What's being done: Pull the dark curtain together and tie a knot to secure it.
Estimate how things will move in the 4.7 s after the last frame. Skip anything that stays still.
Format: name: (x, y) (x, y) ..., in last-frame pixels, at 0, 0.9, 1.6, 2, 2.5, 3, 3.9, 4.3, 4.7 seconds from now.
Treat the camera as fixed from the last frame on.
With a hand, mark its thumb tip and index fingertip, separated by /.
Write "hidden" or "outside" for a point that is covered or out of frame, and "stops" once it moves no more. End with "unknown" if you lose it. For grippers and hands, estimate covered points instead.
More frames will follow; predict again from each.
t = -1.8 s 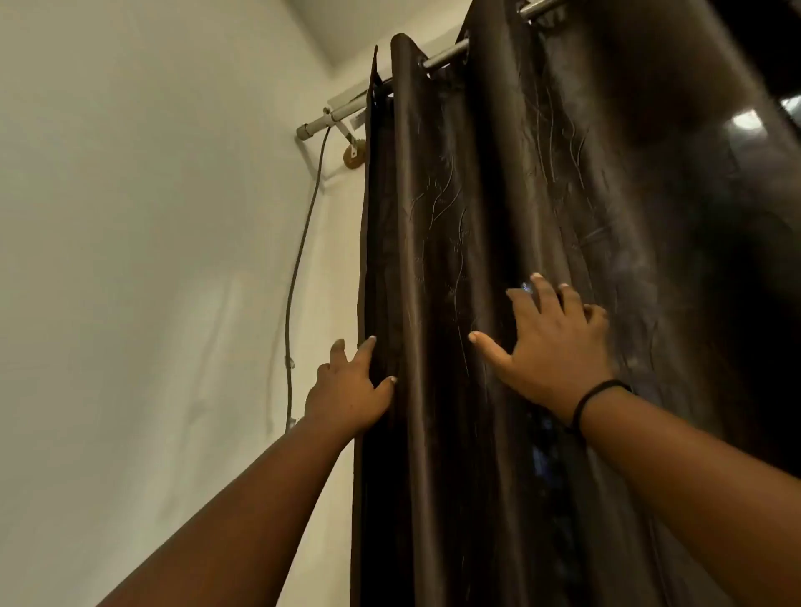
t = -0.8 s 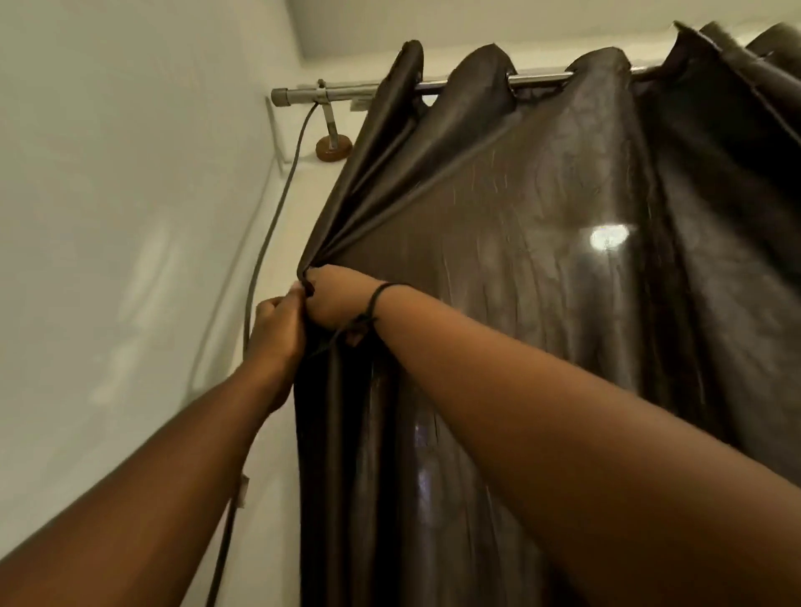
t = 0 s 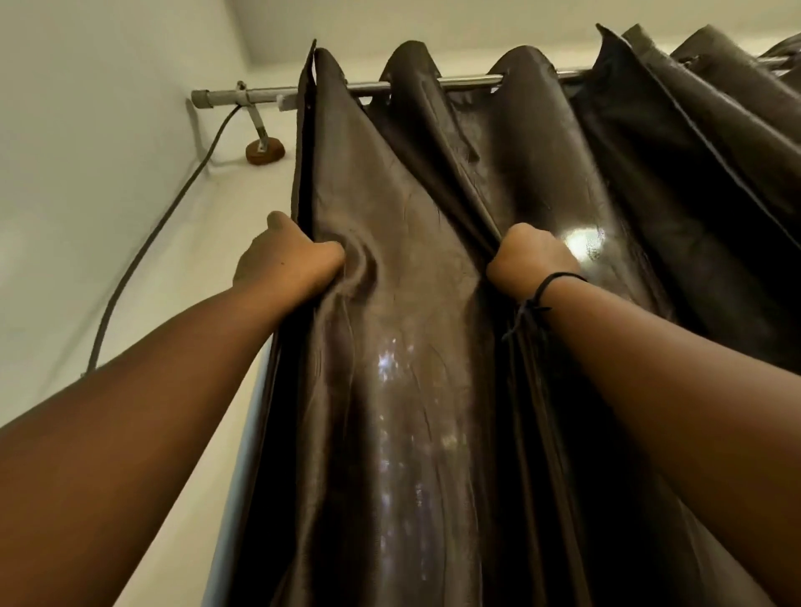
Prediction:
dark brown curtain: (432, 332) (350, 373) (464, 357) (545, 349) (486, 349) (414, 341) (286, 361) (356, 385) outside
left hand: (334, 248)/(292, 228) (285, 213)/(284, 249) (404, 255)/(374, 258) (524, 254)/(508, 253) (444, 222)/(407, 249) (359, 235)/(315, 240) (280, 251)/(257, 251) (346, 333)/(312, 291) (345, 495)/(344, 441)
right hand: (504, 260)/(506, 257) (270, 228)/(255, 255) (460, 256)/(489, 280) (545, 263)/(548, 271) (433, 262)/(426, 259) (388, 219)/(406, 217) (296, 224)/(301, 223) (378, 203)/(310, 258) (247, 433)/(281, 439)

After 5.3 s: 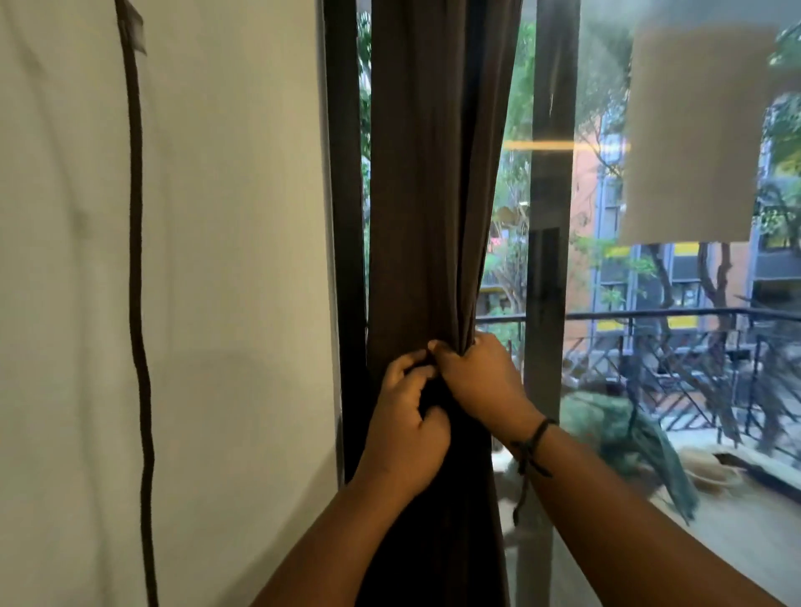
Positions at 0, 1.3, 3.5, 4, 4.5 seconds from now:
dark brown curtain: (425, 288) (711, 472) hidden outside (664, 374)
brown fabric tie with white tag: hidden outside hidden outside (737, 504)
left hand: (437, 407)/(449, 367) outside unknown
right hand: (431, 341)/(434, 354) (689, 537)/(689, 523) unknown

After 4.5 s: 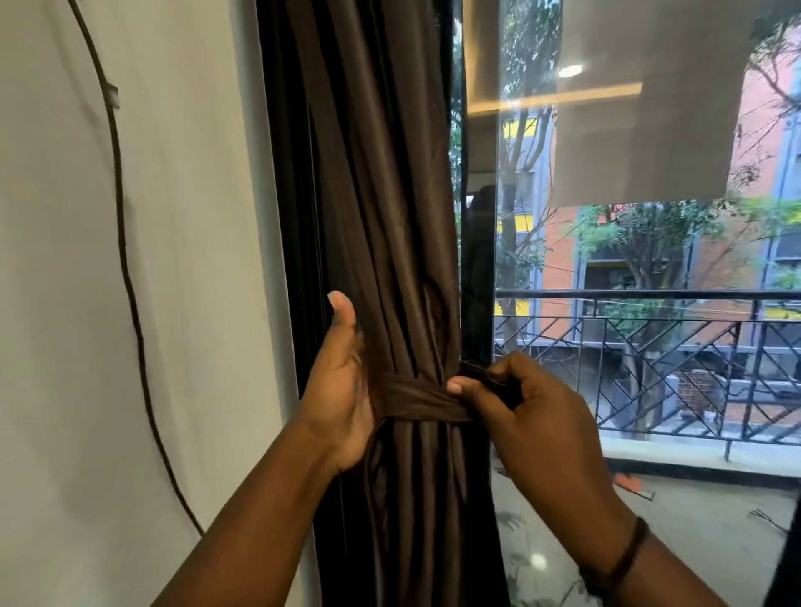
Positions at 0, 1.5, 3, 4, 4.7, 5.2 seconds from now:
dark brown curtain: (400, 307) (284, 303) (262, 302) (291, 308) (266, 301) (264, 312)
brown fabric tie with white tag: (425, 400) (370, 377) (343, 374) (332, 385) (310, 410) (312, 394)
left hand: (365, 300)/(419, 316) (293, 361)/(297, 377) (290, 367)/(290, 374) (241, 378)/(238, 379) (286, 468)/(261, 452) (267, 422)/(267, 424)
right hand: (451, 378)/(490, 393) (347, 373)/(317, 419) (292, 398)/(315, 375) (300, 382)/(311, 383) (274, 420)/(275, 428) (279, 379)/(262, 369)

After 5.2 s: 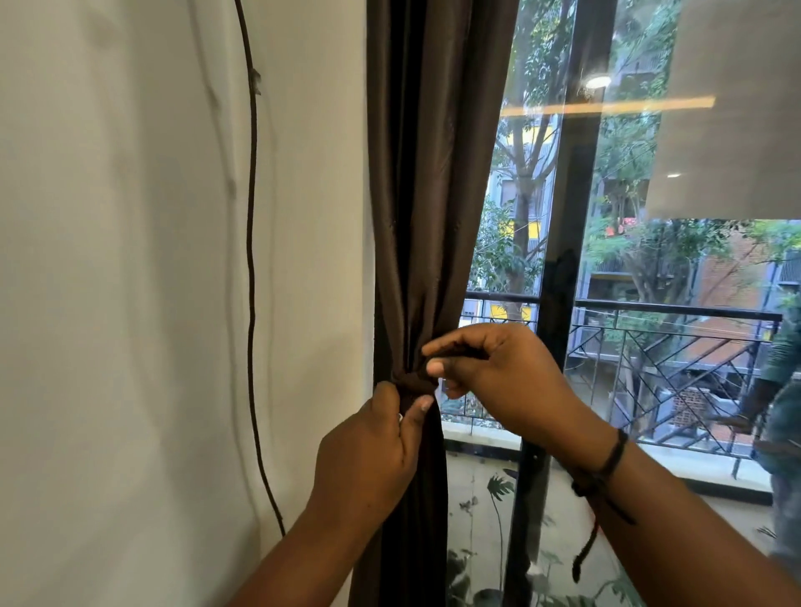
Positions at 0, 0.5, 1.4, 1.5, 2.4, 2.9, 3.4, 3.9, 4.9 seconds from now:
dark brown curtain: (419, 300) (454, 324) (540, 403) (551, 417) (374, 482) (321, 519) (338, 573) outside hidden
brown fabric tie with white tag: (416, 382) (431, 397) (414, 371) (414, 371) (414, 371) (414, 371) (414, 371) (414, 371) hidden
left hand: (429, 404)/(410, 406) (433, 490)/(432, 514) (422, 491)/(424, 480) (419, 481)/(437, 484) (352, 504)/(321, 458) (328, 496)/(297, 458) (276, 453)/(278, 442) outside outside
right hand: (431, 364)/(420, 353) (454, 327)/(441, 320) (444, 500)/(443, 477) (443, 512)/(440, 491) (477, 436)/(460, 444) (443, 486)/(440, 485) (497, 459)/(512, 431) outside outside

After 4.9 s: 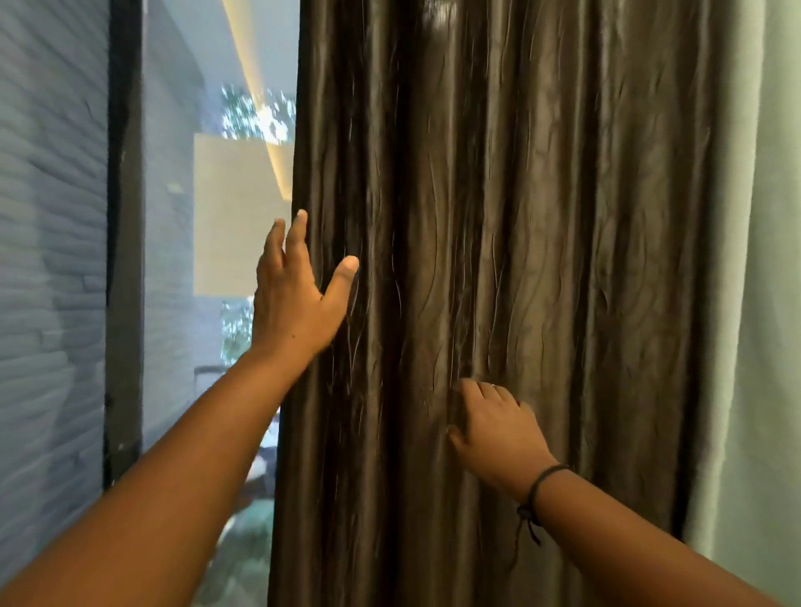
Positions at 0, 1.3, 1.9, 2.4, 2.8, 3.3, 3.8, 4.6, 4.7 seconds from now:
dark brown patterned curtain: (501, 300) (560, 148) (516, 136) (475, 129) (490, 124) (500, 118) (456, 116) (472, 185) (475, 188)
left hand: (351, 256)/(299, 207) (572, 24)/(547, 41) (512, 46)/(493, 23) (466, 45)/outside (500, 46)/outside (526, 61)/outside (472, 65)/(428, 6) (508, 145)/(488, 114) (514, 162)/(481, 133)
right hand: (444, 418)/(454, 373) (595, 38)/(589, 61) (573, 70)/(574, 75) outside outside (565, 18)/(564, 20) outside (498, 81)/(481, 97) (516, 80)/(479, 94)

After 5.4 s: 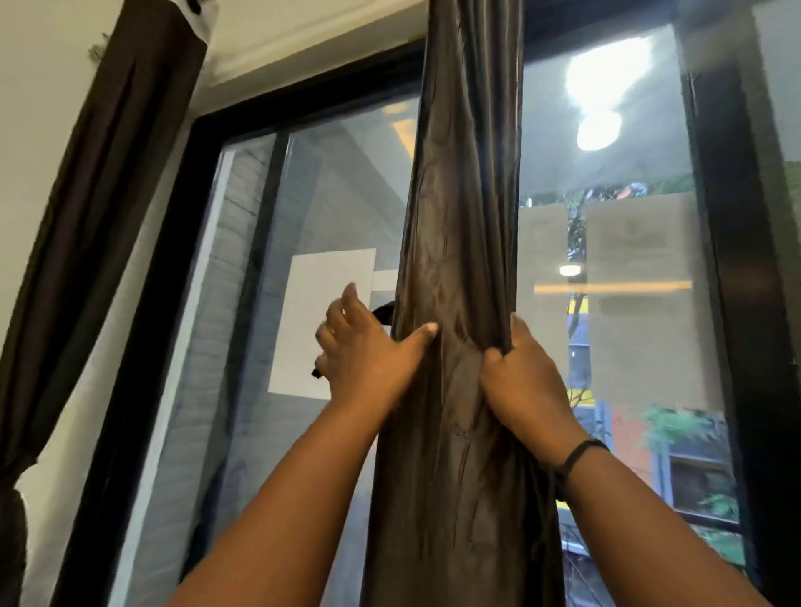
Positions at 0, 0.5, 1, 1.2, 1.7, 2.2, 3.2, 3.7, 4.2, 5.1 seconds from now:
dark brown patterned curtain: (459, 325) (433, 331) (419, 331) (431, 307) (432, 325) (438, 308) (430, 332) (419, 304) (453, 305) (448, 316)
brown fabric tie: (382, 313) (401, 311) (441, 332) (460, 342) (473, 365) (465, 309) (407, 296) (441, 296) (465, 287) (434, 291)
left hand: (434, 320)/(349, 280) (417, 306)/(403, 320) (438, 258)/(469, 296) (461, 321)/(464, 326) (446, 319)/(456, 326) (464, 310)/(440, 293) (425, 312)/(410, 328) (446, 299)/(452, 307) (452, 315)/(495, 269) (437, 289)/(462, 302)
right hand: (490, 345)/(495, 307) (434, 341)/(414, 328) (404, 355)/(418, 323) (395, 382)/(411, 329) (458, 316)/(503, 294) (470, 320)/(456, 283) (422, 289)/(456, 297) (454, 300)/(476, 307) (478, 315)/(492, 335) (477, 256)/(467, 260)

